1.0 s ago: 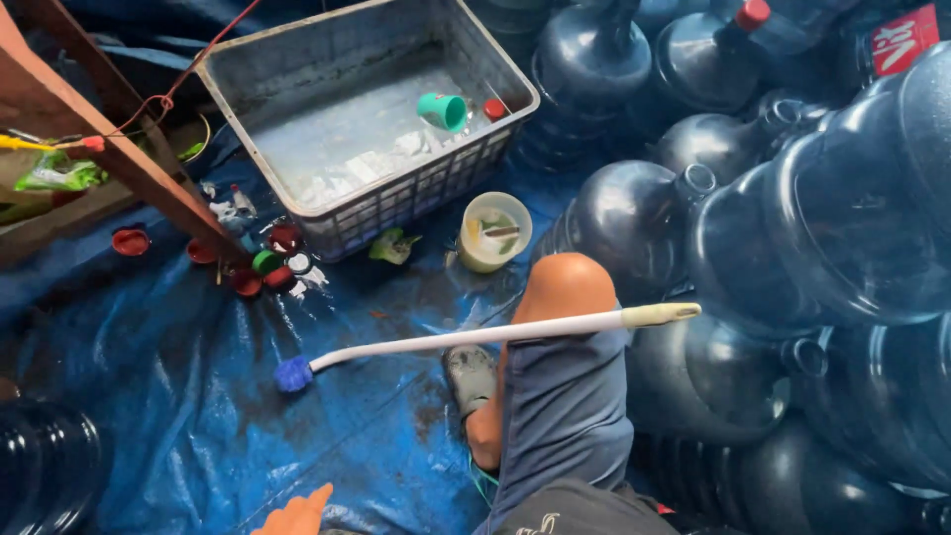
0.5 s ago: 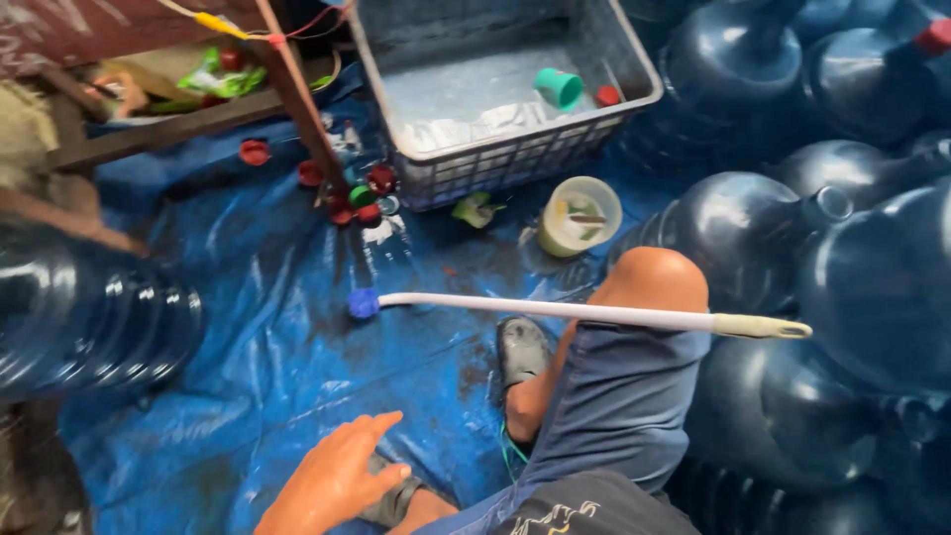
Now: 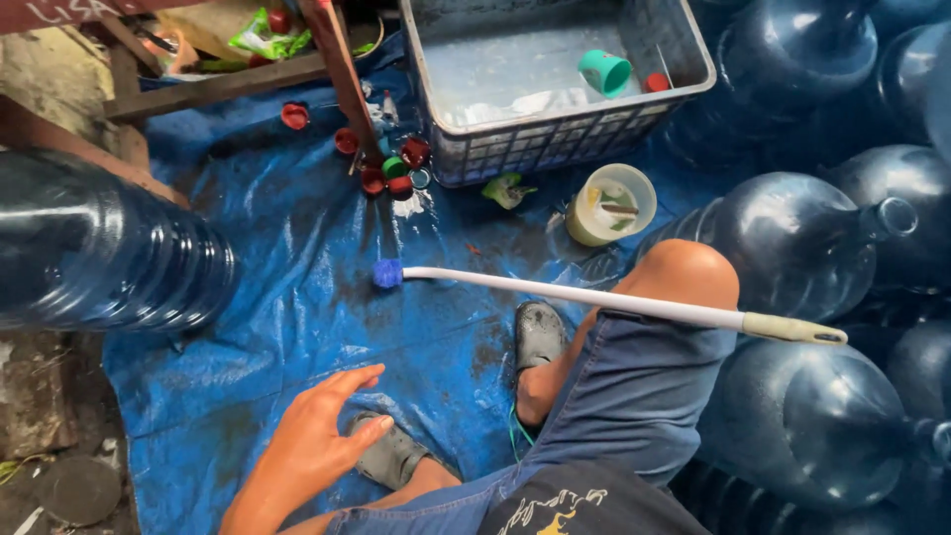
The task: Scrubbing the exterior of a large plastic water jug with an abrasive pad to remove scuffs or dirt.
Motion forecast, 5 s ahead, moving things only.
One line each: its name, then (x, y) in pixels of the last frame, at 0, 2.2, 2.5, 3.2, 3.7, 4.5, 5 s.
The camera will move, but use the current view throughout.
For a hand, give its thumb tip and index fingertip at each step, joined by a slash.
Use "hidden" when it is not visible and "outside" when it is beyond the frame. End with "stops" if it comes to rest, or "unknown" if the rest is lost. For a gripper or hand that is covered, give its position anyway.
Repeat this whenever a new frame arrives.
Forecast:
large blue plastic water jug: hidden (371, 367) (390, 338) (399, 281) (374, 314) (348, 333) (341, 333)
long white brush with blue head: (606, 300) hidden hidden (560, 41) stops
small gray abrasive pad: (617, 208) (617, 208) (617, 208) (601, 206) (550, 189) (320, 278) (357, 359)
left hand: (384, 423)/(381, 369) (369, 355)/(345, 360) (394, 321)/(368, 324) (388, 304)/(366, 282) (334, 294)/(319, 303) (315, 303)/(296, 314) (298, 316)/(283, 322)

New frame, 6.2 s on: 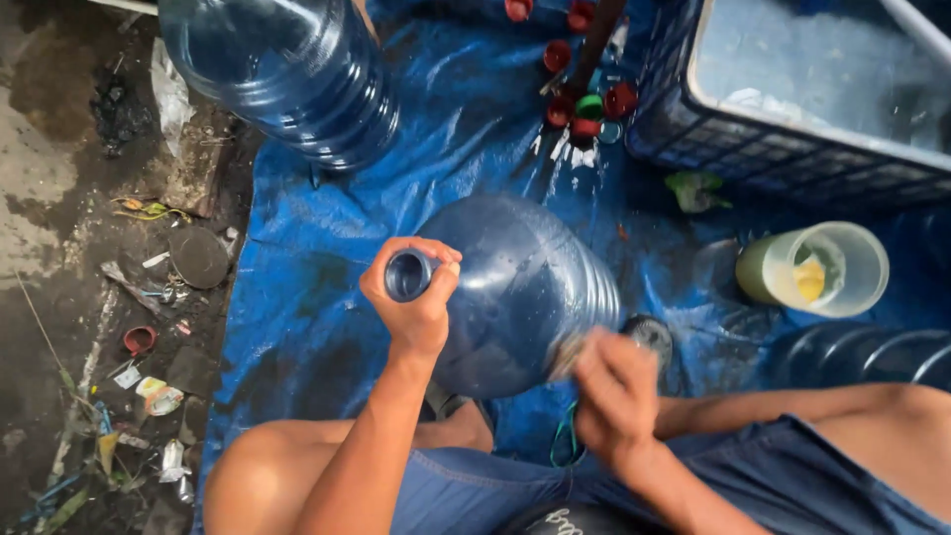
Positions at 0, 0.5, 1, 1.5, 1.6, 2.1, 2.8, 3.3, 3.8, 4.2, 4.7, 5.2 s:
large blue plastic water jug: (505, 294) (499, 297) (497, 296) (502, 304) (507, 305) (521, 294) (512, 300) (489, 292) (496, 297) (495, 299) (500, 307) (508, 327)
small gray abrasive pad: (569, 355) (588, 310) (542, 325) (512, 330) (556, 273) (517, 288) (508, 345) (558, 337) (573, 299) (530, 330) (512, 360) (549, 297)
left hand: (448, 260)/(442, 260) (453, 263)/(440, 268) (449, 265)/(437, 270) (475, 272)/(465, 271) (500, 271)/(481, 270) (519, 292)/(491, 277) (507, 274)/(473, 278) (440, 247)/(408, 246) (452, 256)/(430, 250) (451, 258)/(433, 251) (468, 269)/(451, 264) (501, 299)/(490, 294)
right hand: (584, 369)/(581, 349) (594, 336)/(594, 315) (580, 358)/(561, 319) (572, 358)/(537, 317) (567, 313)/(560, 269) (522, 331)/(532, 280) (564, 385)/(523, 337) (579, 357)/(567, 334) (584, 340)/(577, 314) (563, 374)/(542, 336) (559, 398)/(524, 352) (583, 336)/(557, 292)

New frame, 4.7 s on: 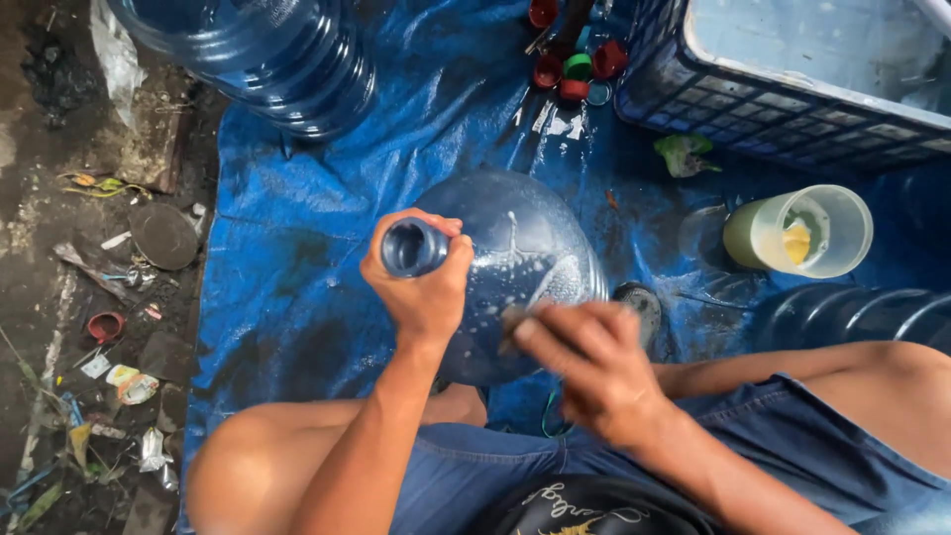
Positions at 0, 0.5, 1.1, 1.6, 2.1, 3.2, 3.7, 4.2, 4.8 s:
large blue plastic water jug: (498, 275) (509, 296) (515, 292) (492, 300) (486, 294) (483, 290) (481, 287) (483, 293) (491, 297)
small gray abrasive pad: (517, 330) (559, 256) (576, 238) (551, 314) (544, 341) (554, 357) (555, 325) (502, 388) (570, 281)
left hand: (463, 236)/(445, 231) (500, 266)/(489, 260) (518, 285)/(485, 258) (465, 269)/(452, 264) (437, 252)/(427, 250) (418, 244)/(410, 241) (429, 243)/(417, 244) (432, 254)/(421, 255) (449, 260)/(439, 262)
right hand: (561, 368)/(525, 321) (585, 304)/(559, 258) (576, 306)/(571, 234) (598, 357)/(571, 301) (576, 367)/(560, 332) (566, 374)/(562, 354) (563, 356)/(552, 336) (535, 418)/(511, 390) (590, 338)/(559, 294)

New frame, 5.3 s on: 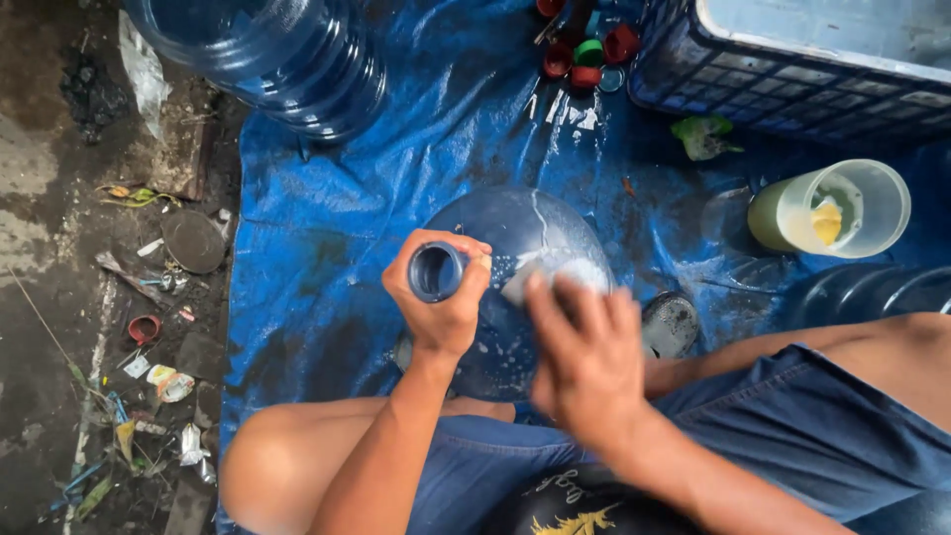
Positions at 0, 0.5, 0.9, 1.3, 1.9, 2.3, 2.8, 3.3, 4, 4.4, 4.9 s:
large blue plastic water jug: (513, 290) (504, 295) (492, 292) (489, 294) (495, 297) (494, 306) (502, 309) (512, 308) (518, 312) (488, 293) (491, 290)
small gray abrasive pad: (528, 284) (535, 329) (590, 320) (583, 284) (559, 354) (572, 330) (568, 276) (540, 274) (565, 237) (575, 318) (588, 276)
left hand: (480, 256)/(472, 261) (469, 260)/(460, 260) (449, 252)/(433, 253) (456, 260)/(438, 257) (455, 261)/(448, 255) (483, 279)/(471, 273) (493, 282)/(479, 276) (521, 289)/(499, 275) (543, 301)/(521, 285) (470, 243)/(444, 220) (458, 243)/(440, 225)
right hand: (560, 343)/(535, 289) (590, 361)/(545, 318) (589, 340)/(585, 320) (599, 315)/(586, 290) (598, 365)/(570, 338) (606, 356)/(582, 320) (612, 318)/(572, 277) (562, 315)/(552, 258) (590, 283)/(561, 241) (599, 341)/(588, 307) (598, 311)/(599, 277)

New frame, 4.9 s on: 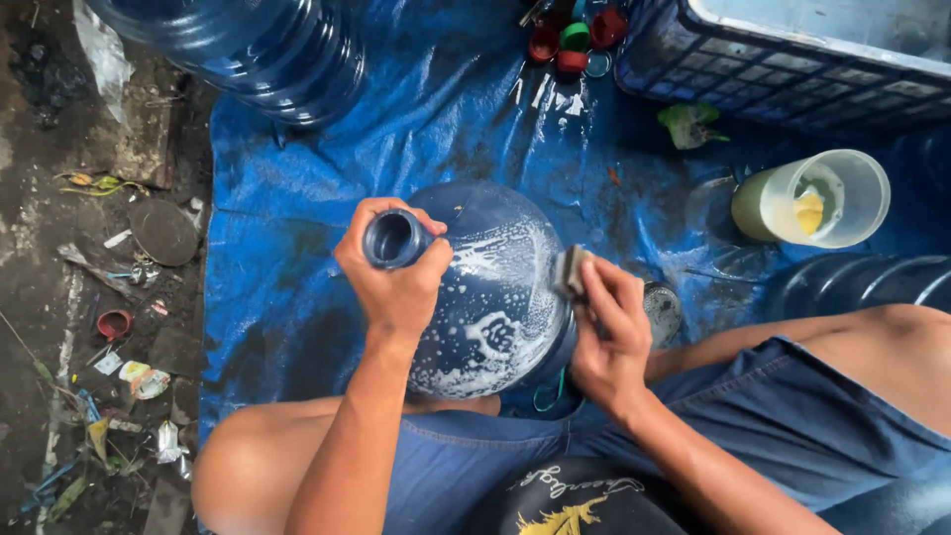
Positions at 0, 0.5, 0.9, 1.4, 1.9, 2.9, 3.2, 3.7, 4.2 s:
large blue plastic water jug: (473, 288) (480, 294) (483, 297) (495, 308) (492, 289) (501, 294) (506, 295) (491, 283) (477, 266)
small gray abrasive pad: (572, 272) (542, 356) (553, 357) (583, 277) (514, 356) (515, 266) (541, 242) (526, 305) (544, 336)
left hand: (438, 239)/(418, 221) (432, 262)/(415, 243) (435, 255)/(419, 238) (458, 268)/(448, 249) (475, 291)/(468, 275) (495, 311)/(491, 285) (510, 312)/(506, 287) (469, 288)/(461, 266) (448, 231)/(413, 219)
right hand: (583, 308)/(583, 274) (574, 366)/(554, 343) (579, 372)/(560, 347) (618, 322)/(581, 285) (553, 376)/(529, 347) (541, 303)/(526, 239) (569, 285)/(553, 225) (559, 349)/(536, 295) (573, 354)/(553, 332)

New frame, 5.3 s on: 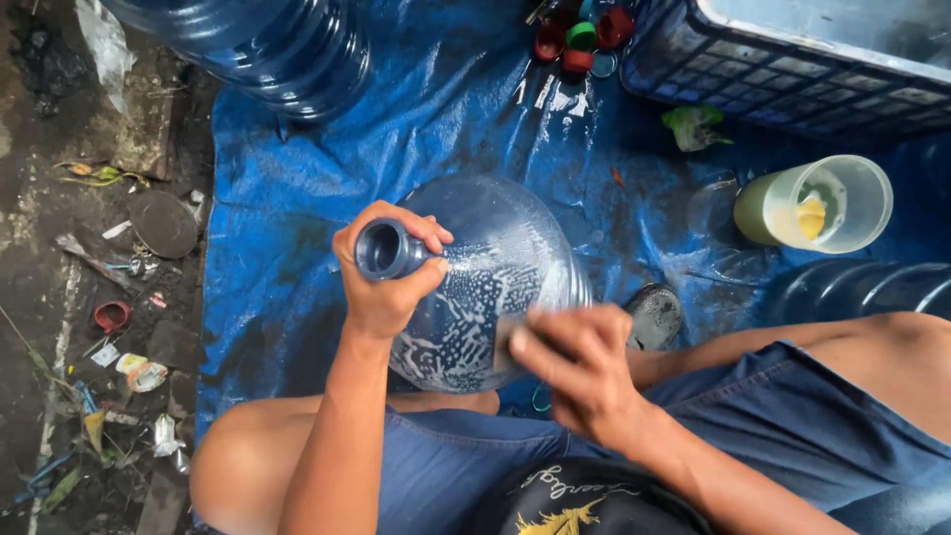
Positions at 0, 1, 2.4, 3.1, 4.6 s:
large blue plastic water jug: (475, 284) (482, 299) (474, 291) (467, 296) (503, 288)
small gray abrasive pad: (511, 342) (567, 260) (527, 346) (553, 318) (805, 168)
left hand: (448, 257)/(428, 247) (469, 289)/(452, 278) (448, 275)/(422, 261) (452, 286)/(428, 272) (462, 267)/(493, 262)
right hand: (566, 359)/(523, 329) (599, 322)/(562, 270) (568, 367)/(536, 330) (577, 331)/(563, 305) (802, 159)/(813, 165)

